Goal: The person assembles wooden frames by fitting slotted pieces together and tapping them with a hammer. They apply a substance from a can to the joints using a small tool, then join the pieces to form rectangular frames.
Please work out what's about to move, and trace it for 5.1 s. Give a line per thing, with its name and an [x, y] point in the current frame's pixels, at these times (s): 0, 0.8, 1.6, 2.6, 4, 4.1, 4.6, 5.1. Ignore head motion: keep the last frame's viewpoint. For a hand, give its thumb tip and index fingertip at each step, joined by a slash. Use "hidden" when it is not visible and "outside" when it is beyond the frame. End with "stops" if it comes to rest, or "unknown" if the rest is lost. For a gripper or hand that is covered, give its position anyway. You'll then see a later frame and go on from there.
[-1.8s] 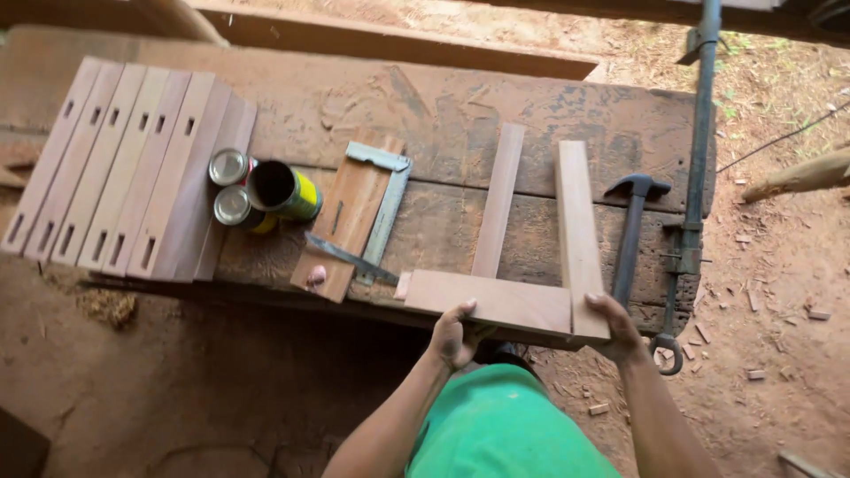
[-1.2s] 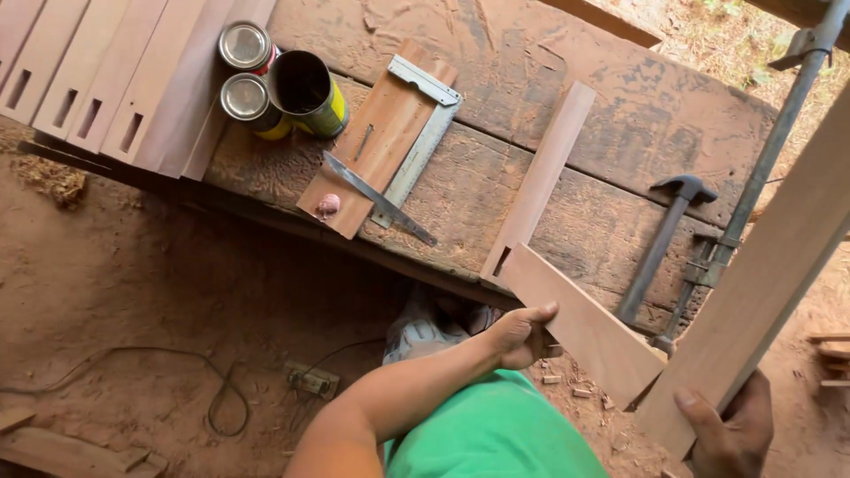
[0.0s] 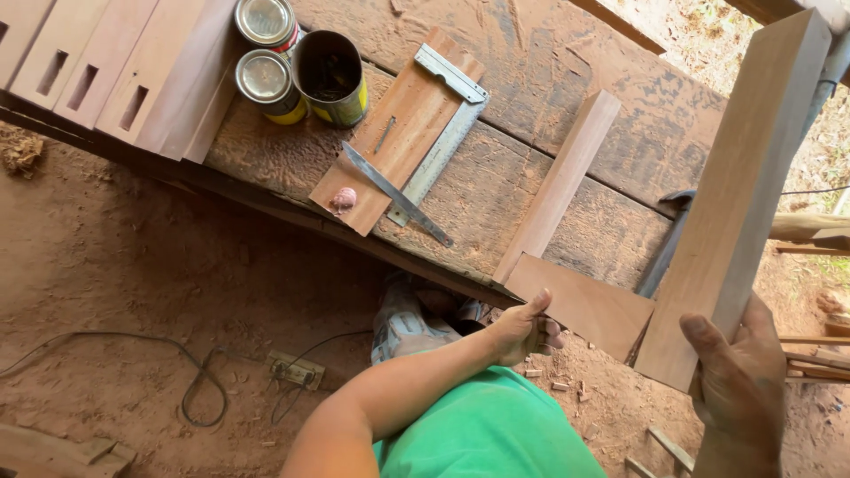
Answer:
thick wooden frame leg: [733, 206] [734, 190] [666, 240] [656, 235] [646, 241] [655, 239] [658, 242] [663, 243]
wide wooden rail with tenons: [582, 305] [594, 299] [559, 289] [541, 269] [541, 290] [546, 286] [546, 289] [553, 288]
slotted wooden frame leg: [558, 189] [558, 189] [541, 173] [539, 149] [518, 171] [527, 165] [525, 166] [534, 163]
left hand: [542, 287]/[550, 325] [486, 270]/[493, 295] [476, 243]/[459, 232] [489, 265]/[460, 219] [479, 267]/[462, 242] [483, 264]/[463, 247] [492, 259]/[460, 239] [488, 258]/[470, 242]
right hand: [699, 316]/[724, 277] [712, 297]/[724, 253] [657, 304]/[663, 277] [602, 323]/[615, 312] [600, 331]/[615, 325] [606, 332]/[619, 329] [607, 332]/[613, 334] [616, 330]/[620, 333]

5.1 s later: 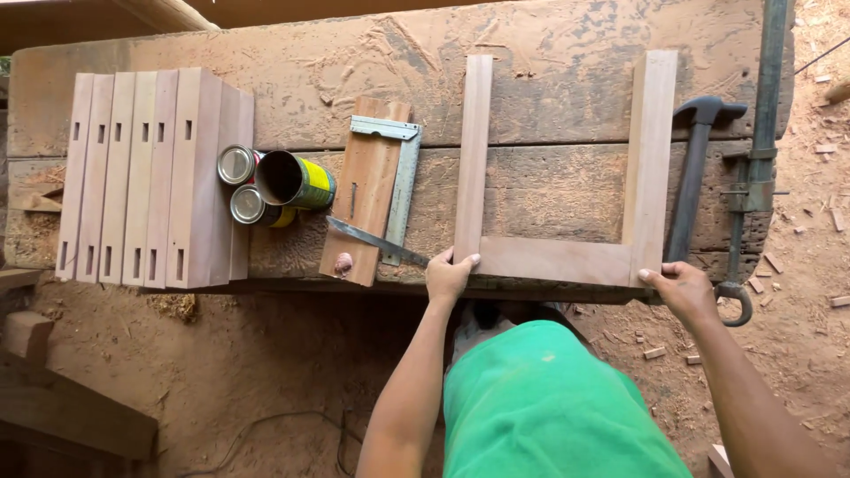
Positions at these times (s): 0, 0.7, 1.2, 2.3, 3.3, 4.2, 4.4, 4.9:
thick wooden frame leg: [649, 169] [646, 167] [662, 156] [645, 148] stops
wide wooden rail with tenons: [555, 260] [548, 256] [572, 253] [558, 250] [533, 253] [533, 252] [538, 242] [543, 241]
long metal bar clamp: [768, 93] [768, 93] [768, 93] [768, 93] [768, 93] [771, 45] [781, 26] outside
left hand: [473, 259]/[459, 250] [466, 259]/[454, 248] [489, 280]/[468, 244] [488, 280]/[460, 236] [604, 285]/[599, 230] [563, 218]/[560, 204] [569, 211]/[567, 197] [571, 207]/[568, 197]
right hand: [644, 276]/[658, 276] [643, 285]/[657, 269] [660, 276]/[680, 259] [534, 277]/[542, 227] [723, 267]/[729, 253] [721, 140]/[735, 136] [729, 124]/[744, 116] [653, 219]/[679, 198]

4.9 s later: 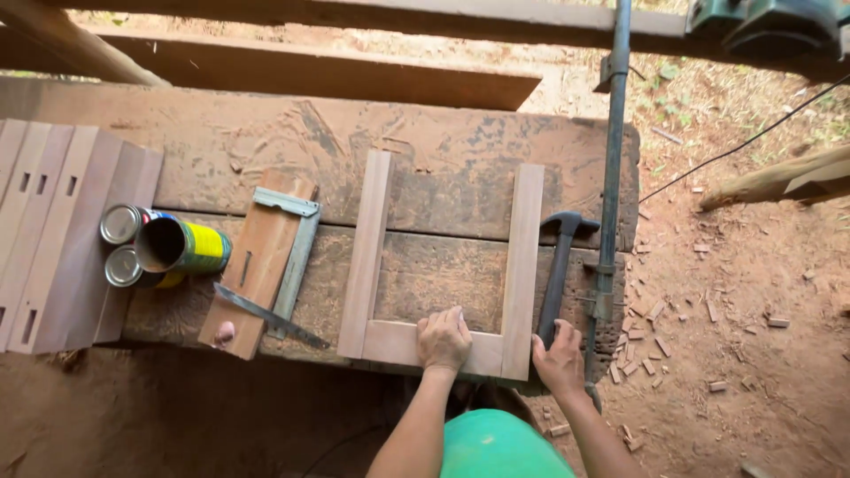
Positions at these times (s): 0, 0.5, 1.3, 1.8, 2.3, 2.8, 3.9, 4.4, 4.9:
wide wooden rail with tenons: [433, 348] [435, 353] [435, 353] [434, 356] [433, 353] [434, 353] [422, 379] stops
black claw hammer: [556, 275] [565, 279] [463, 226] [467, 212] [458, 218] [454, 234] stops
long metal bar clamp: [612, 173] [612, 173] [612, 173] [612, 173] [612, 173] [612, 176] [471, 273] [413, 360] [432, 366]
left hand: [459, 319]/[459, 309] [465, 319]/[462, 310] [465, 321]/[462, 316] [464, 323]/[461, 315] [465, 320]/[461, 320] [462, 320]/[460, 313] [502, 349]/[486, 315] [434, 358]/[440, 367] [425, 350]/[428, 353]
right hand: [535, 339]/[558, 322] [555, 309]/[558, 307] [462, 252]/[456, 256] [458, 269]/[460, 265] [454, 275]/[472, 249] [597, 249]/[628, 246] [563, 387]/[567, 372] [522, 386]/[526, 374] [514, 389]/[512, 368]

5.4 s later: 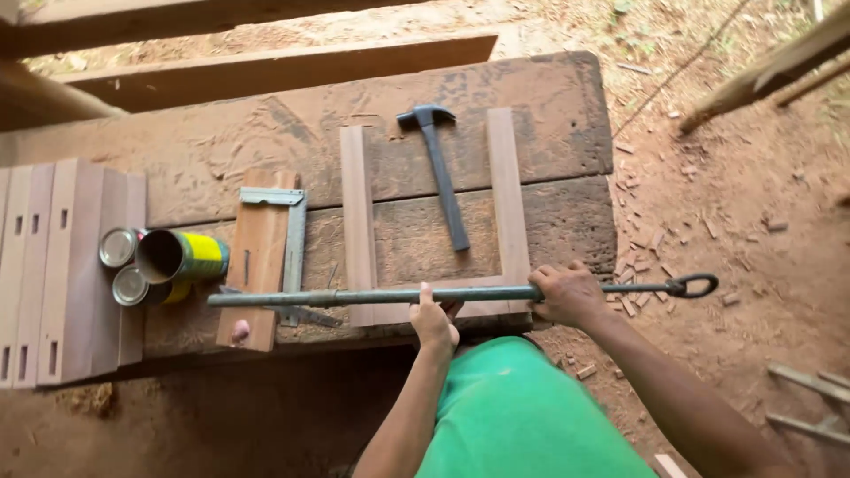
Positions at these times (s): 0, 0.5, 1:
right hand: [532, 306]/[537, 285] [554, 309]/[561, 297] [643, 277]/[641, 290]

